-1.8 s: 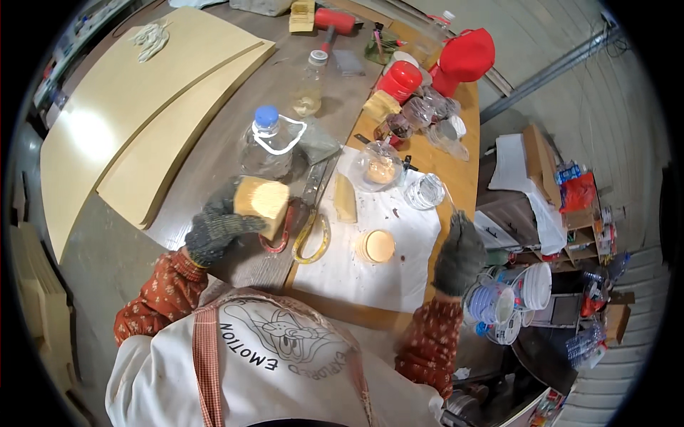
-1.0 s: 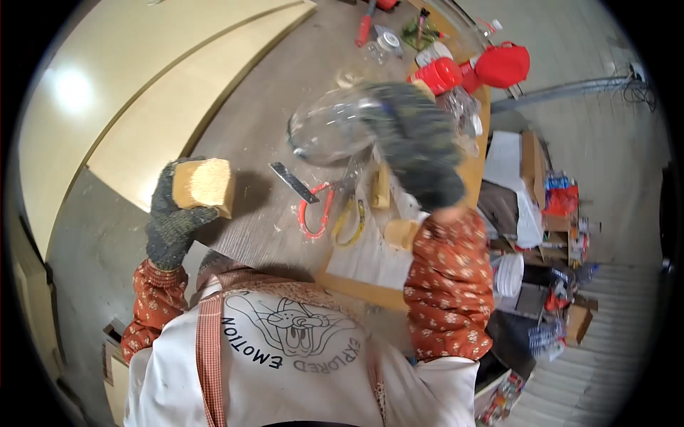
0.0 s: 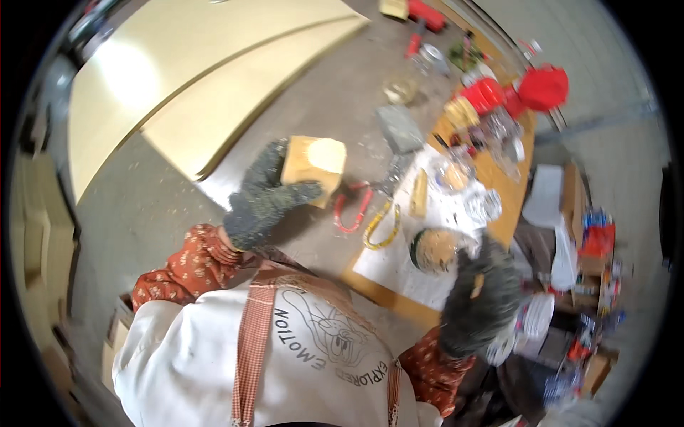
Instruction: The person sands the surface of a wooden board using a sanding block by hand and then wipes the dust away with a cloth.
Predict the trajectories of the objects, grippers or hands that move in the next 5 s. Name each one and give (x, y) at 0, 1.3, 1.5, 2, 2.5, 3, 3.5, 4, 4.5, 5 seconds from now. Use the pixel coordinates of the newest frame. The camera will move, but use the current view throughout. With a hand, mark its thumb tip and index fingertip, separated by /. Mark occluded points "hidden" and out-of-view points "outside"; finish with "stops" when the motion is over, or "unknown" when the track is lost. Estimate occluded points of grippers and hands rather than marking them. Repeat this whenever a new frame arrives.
yellow-tan sanding sponge block: (314, 168) (69, 140) (102, 73) (121, 32) (116, 46) (104, 80) (102, 84) (96, 109) (102, 116) (96, 113)
clear plastic jug with blue cap and white handle: (444, 251) (505, 246) stops
white cloth rag: outside outside outside outside outside outside outside outside outside (73, 51)
left hand: (315, 192)/(305, 146) (73, 235)/(73, 202) (68, 207)/(74, 182) (55, 136)/(61, 125) (66, 82)/(74, 73) (89, 36)/(94, 22) outside outside outside (97, 62)/(106, 49)
right hand: (455, 258)/(473, 237) (67, 166)/(73, 127) (94, 88)/(114, 50) (113, 37)/(138, 14) (99, 52)/(130, 31) (87, 82)/(119, 71) (86, 83)/(125, 78) (81, 104)/(116, 118) (85, 119)/(117, 120) (84, 118)/(112, 102)

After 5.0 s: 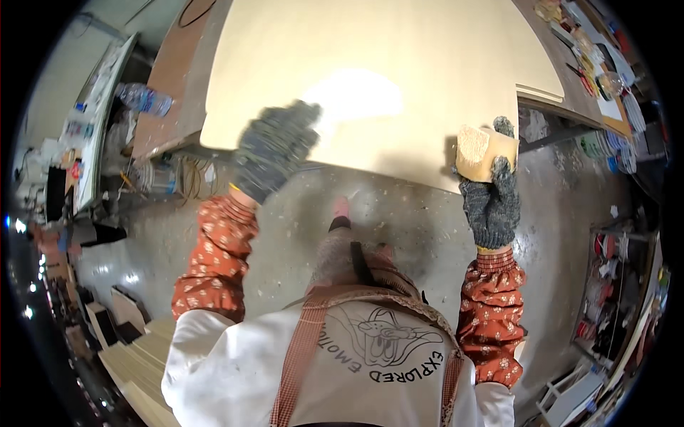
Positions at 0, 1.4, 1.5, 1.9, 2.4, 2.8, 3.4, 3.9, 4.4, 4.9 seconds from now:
yellow-tan sanding sponge block: (485, 154) (497, 145) (495, 144) (495, 147) (493, 147) (494, 144) (500, 145) (515, 167) (239, 175) (224, 168)
white cloth rag: (351, 98) (327, 177) (241, 170) (344, 203) (264, 172) (282, 151) (198, 152) (252, 97) (188, 137) (201, 150)
left hand: (313, 139)/(321, 111) (305, 174)/(304, 162) (282, 170)/(277, 158) (364, 169)/(343, 147) (322, 142)/(317, 122) (321, 168)/(310, 139) (246, 150)/(232, 133) (291, 142)/(292, 122) (208, 177)/(208, 160) (204, 179)/(209, 173)
right hand: (501, 162)/(498, 130) (516, 157)/(504, 125) (515, 156)/(502, 123) (517, 163)/(499, 126) (515, 163)/(502, 126) (516, 160)/(507, 125) (515, 161)/(497, 128) (515, 181)/(506, 147) (236, 187)/(240, 157) (228, 179)/(224, 146)

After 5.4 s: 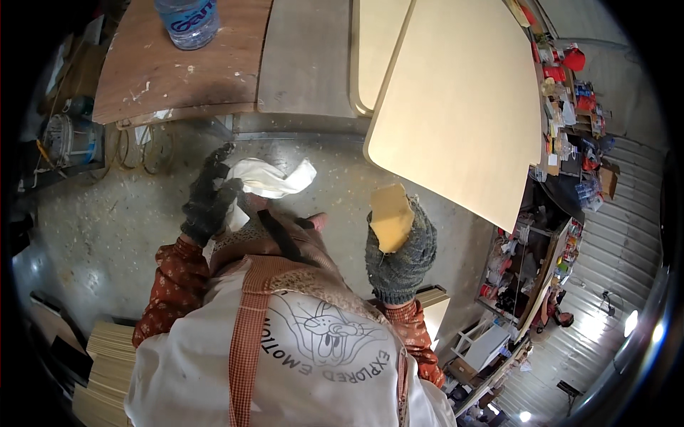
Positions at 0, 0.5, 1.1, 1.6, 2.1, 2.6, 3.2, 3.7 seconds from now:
yellow-tan sanding sponge block: (391, 217) (396, 211) (400, 198) (429, 207) (476, 234) (492, 247) (495, 245) (495, 238)
white cloth rag: (265, 179) (267, 199) (304, 203) (321, 208) (329, 213) (337, 224) (349, 234) (358, 234)
left hand: (235, 181)/(235, 163) (237, 187)/(239, 173) (275, 182)/(279, 165) (301, 188)/(308, 174) (311, 193)/(315, 181) (325, 205)/(330, 193) (343, 213)/(347, 203) (356, 220)/(359, 209)
right hand: (372, 225)/(401, 196) (381, 223)/(415, 196) (393, 217)/(430, 190) (422, 220)/(450, 203) (467, 232)/(487, 229) (483, 243)/(498, 243) (487, 245)/(504, 238) (485, 243)/(509, 238)

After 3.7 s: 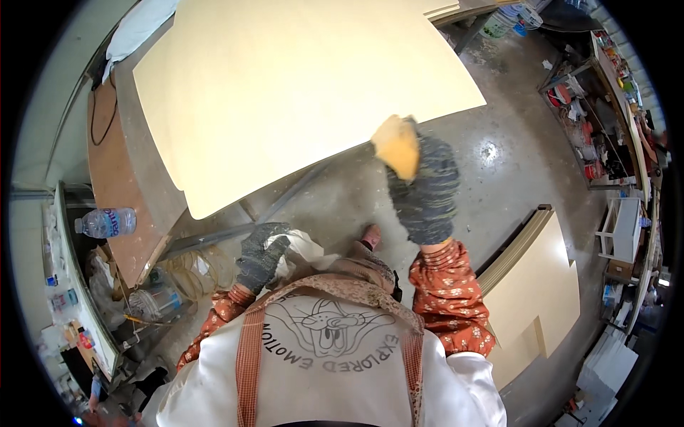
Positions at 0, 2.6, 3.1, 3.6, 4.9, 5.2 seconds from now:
yellow-tan sanding sponge block: (397, 146) (497, 112) (497, 119) (409, 142) (498, 147) (504, 149)
white cloth rag: (297, 249) hidden hidden hidden (206, 214) (218, 188)
right hand: (396, 163)/(414, 128) (489, 116)/(503, 100) (492, 125)/(508, 109) (408, 152)/(421, 127) (515, 154)/(498, 139) (520, 154)/(503, 139)

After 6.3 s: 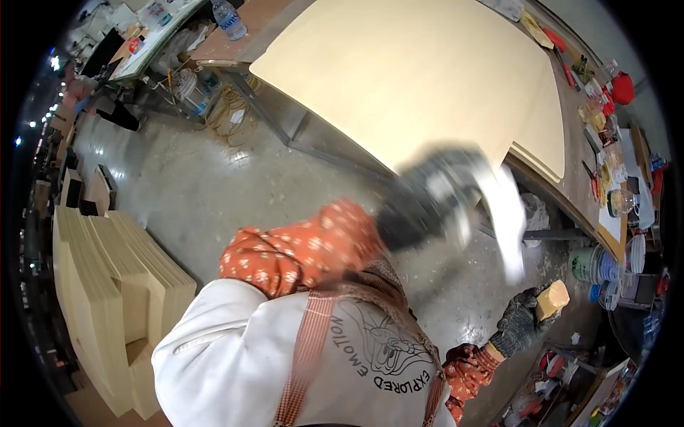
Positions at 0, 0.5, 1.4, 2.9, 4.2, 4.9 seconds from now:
yellow-tan sanding sponge block: (552, 300) (526, 240) (524, 257) (530, 297) (528, 293) (523, 273)
white cloth rag: (499, 208) (398, 135) (347, 81) (307, 133) (277, 116) (237, 61)
left hand: (466, 217)/(476, 199) (370, 131)/(371, 106) (330, 110)/(326, 94) (354, 153)/(361, 122) (316, 135)/(328, 110) (232, 58)/(224, 50)
right hand: (551, 311)/(551, 286) (531, 259)/(523, 235) (528, 272)/(526, 249) (530, 312)/(531, 290) (528, 306)/(530, 285) (521, 290)/(513, 265)

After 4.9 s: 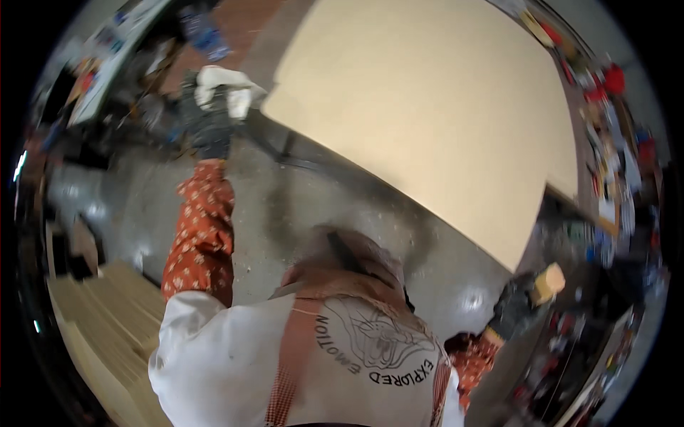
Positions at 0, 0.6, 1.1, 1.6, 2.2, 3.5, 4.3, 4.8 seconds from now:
yellow-tan sanding sponge block: (548, 283) (544, 332) (557, 360) (588, 290) (579, 173) (506, 146) (519, 154) (515, 153)
white cloth rag: (229, 88) (388, 168) (499, 294) (389, 207) (466, 245) (463, 242) (280, 121) (371, 180)
left hand: (221, 85)/(209, 74) (391, 174)/(398, 143) (499, 292)/(506, 270) (389, 205)/(368, 197) (470, 241)/(464, 235) (475, 231)/(466, 229) (265, 116)/(255, 106) (387, 170)/(374, 166)
right hand: (548, 299)/(539, 275) (539, 347)/(545, 326) (556, 370)/(559, 353) (594, 299)/(586, 280) (593, 179)/(574, 165) (524, 140)/(493, 135) (527, 161)/(500, 140) (534, 154)/(496, 139)

